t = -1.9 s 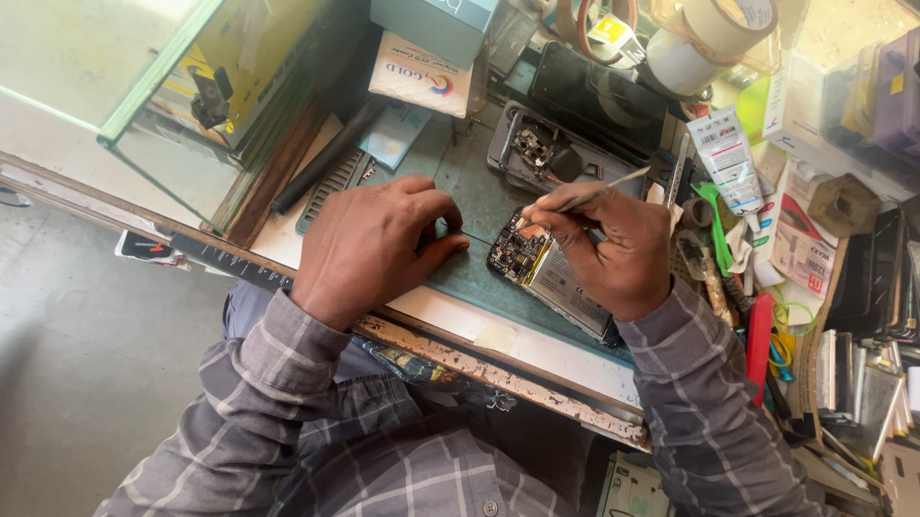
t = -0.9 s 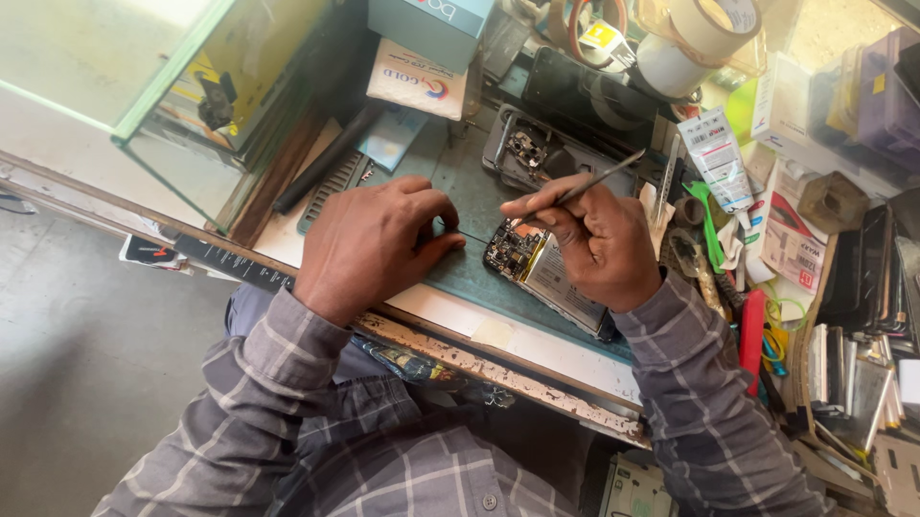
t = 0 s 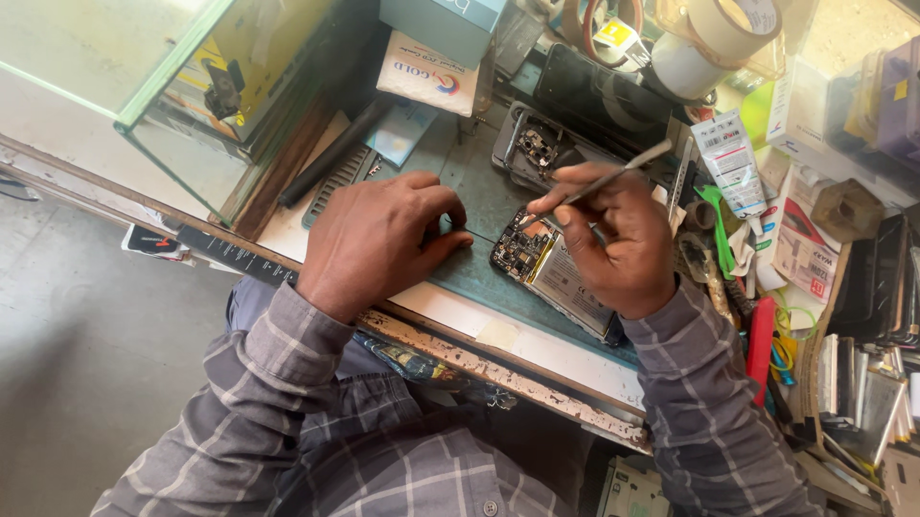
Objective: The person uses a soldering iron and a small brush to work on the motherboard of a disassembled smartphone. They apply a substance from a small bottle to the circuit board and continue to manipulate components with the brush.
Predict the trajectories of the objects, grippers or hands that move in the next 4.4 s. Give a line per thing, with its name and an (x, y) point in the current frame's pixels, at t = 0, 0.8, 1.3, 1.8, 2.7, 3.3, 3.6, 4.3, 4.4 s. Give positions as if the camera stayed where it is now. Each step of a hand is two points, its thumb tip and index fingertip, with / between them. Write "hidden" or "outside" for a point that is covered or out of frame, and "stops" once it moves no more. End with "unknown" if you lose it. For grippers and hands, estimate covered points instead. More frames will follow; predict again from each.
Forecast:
thin metal pry tool: (595, 185) (602, 197) (597, 205) (597, 181) (610, 207) (621, 189) (636, 180) (613, 185) (609, 186)
right hand: (563, 210)/(568, 175) (571, 213)/(562, 208) (546, 225)/(539, 187) (568, 210)/(569, 157) (540, 223)/(553, 211) (593, 191)/(591, 173) (584, 198)/(590, 178) (568, 208)/(569, 184) (565, 210)/(567, 184)

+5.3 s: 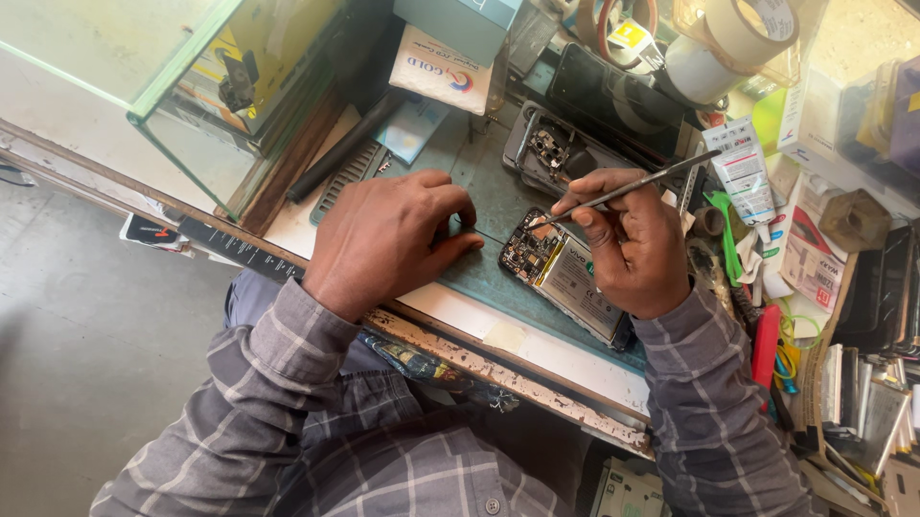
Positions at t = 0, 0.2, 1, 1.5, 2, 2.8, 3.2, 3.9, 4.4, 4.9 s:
thin metal pry tool: (624, 188) (625, 189) (602, 189) (603, 192) (608, 185) (638, 180) (622, 188) (611, 193) stops
right hand: (578, 209)/(580, 187) (578, 210)/(581, 189) (554, 210)/(563, 204) (549, 212)/(565, 206) (556, 211)/(563, 200) (577, 206)/(585, 190) (572, 209)/(585, 197) (563, 214)/(569, 202) stops

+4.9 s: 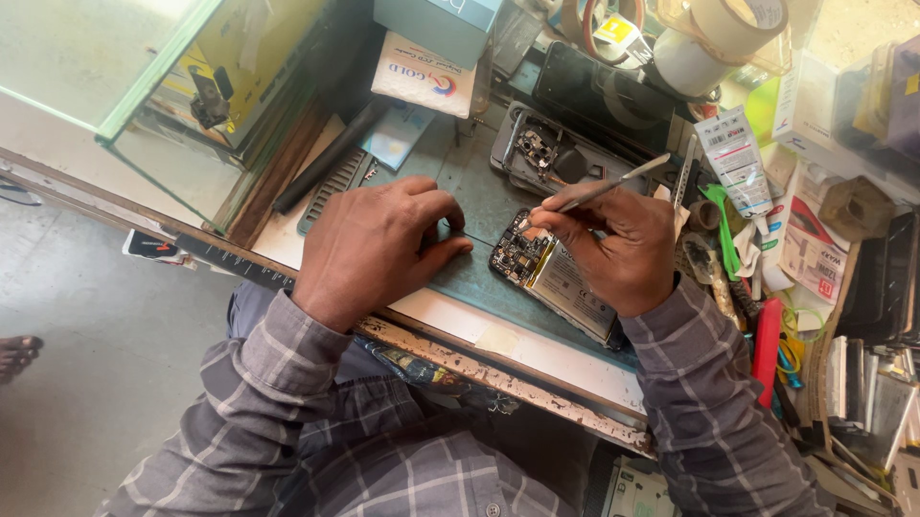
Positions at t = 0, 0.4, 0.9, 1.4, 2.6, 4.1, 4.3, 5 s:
left hand: (465, 245)/(446, 227) (465, 245)/(446, 227) (466, 244)/(447, 225) (465, 244)/(448, 225) (465, 244)/(448, 225) (487, 195)/(468, 173) (504, 146)/(485, 124) (497, 215)/(471, 194)

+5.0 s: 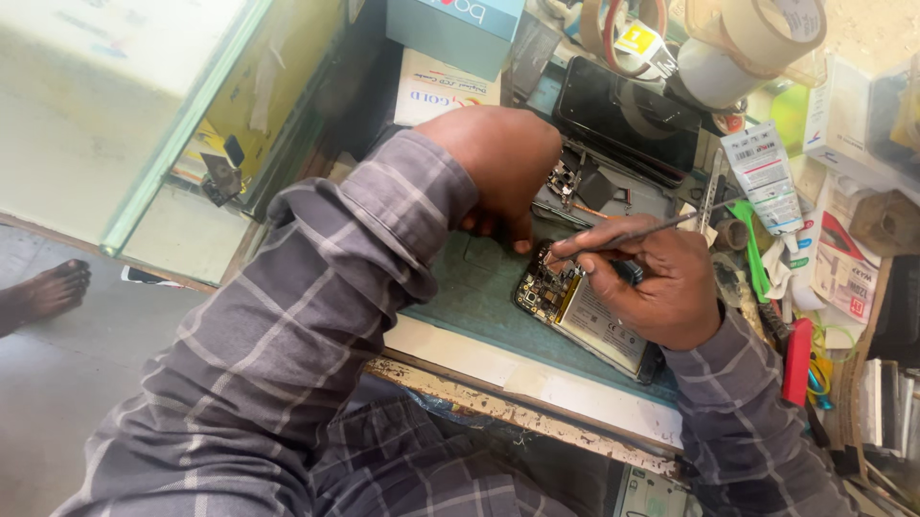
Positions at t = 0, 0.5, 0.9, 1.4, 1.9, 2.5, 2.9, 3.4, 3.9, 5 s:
thin metal pry tool: (641, 233) (648, 232) (638, 233) (637, 231) (635, 231) (643, 240) (640, 242) (714, 201) (703, 228) (689, 217)
right hand: (587, 261)/(582, 239) (590, 261)/(594, 242) (582, 262)/(578, 242) (579, 259)/(573, 245) (568, 258)/(577, 240) (563, 262)/(583, 250) (560, 260)/(578, 253) (645, 219)/(644, 208) (636, 239)/(647, 224) (612, 235)/(606, 232)

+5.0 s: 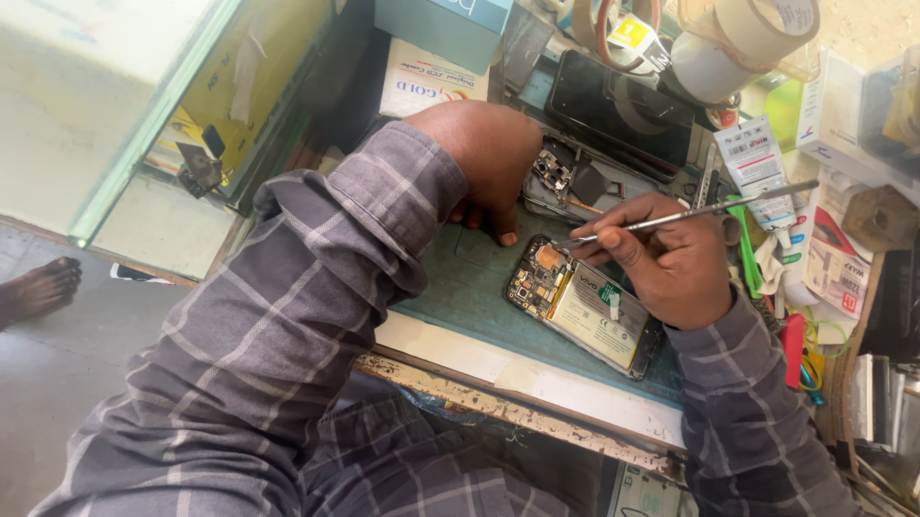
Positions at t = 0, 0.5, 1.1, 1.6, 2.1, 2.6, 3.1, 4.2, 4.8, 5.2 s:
thin metal pry tool: (686, 214) (671, 218) (679, 215) (676, 222) (669, 237) (668, 242) (666, 245) (654, 238) (647, 244) (648, 248)
right hand: (609, 232)/(602, 228) (596, 239)/(588, 237) (596, 232)/(591, 223) (592, 233)/(583, 227) (582, 241)/(578, 233) (579, 243)/(577, 234) (578, 243)/(575, 235) (572, 247)/(573, 235) (565, 249)/(568, 237) (563, 255)/(566, 244)

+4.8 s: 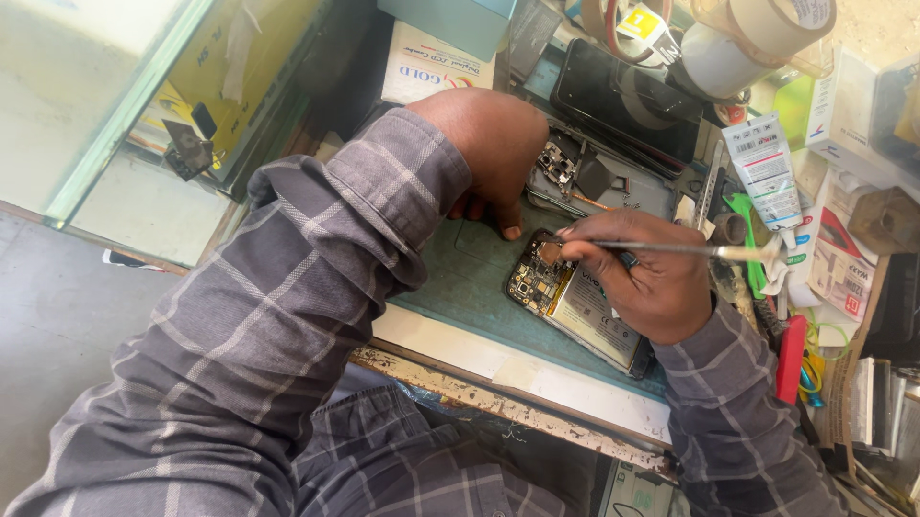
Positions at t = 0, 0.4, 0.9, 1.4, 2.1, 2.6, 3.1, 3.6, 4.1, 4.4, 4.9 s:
right hand: (570, 249)/(574, 237) (569, 255)/(572, 243) (571, 252)/(575, 243) (567, 259)/(571, 251) (564, 268)/(567, 256) (564, 273)/(566, 259) (561, 278)/(562, 265) (562, 278)/(562, 264) (565, 269)/(567, 258) stops

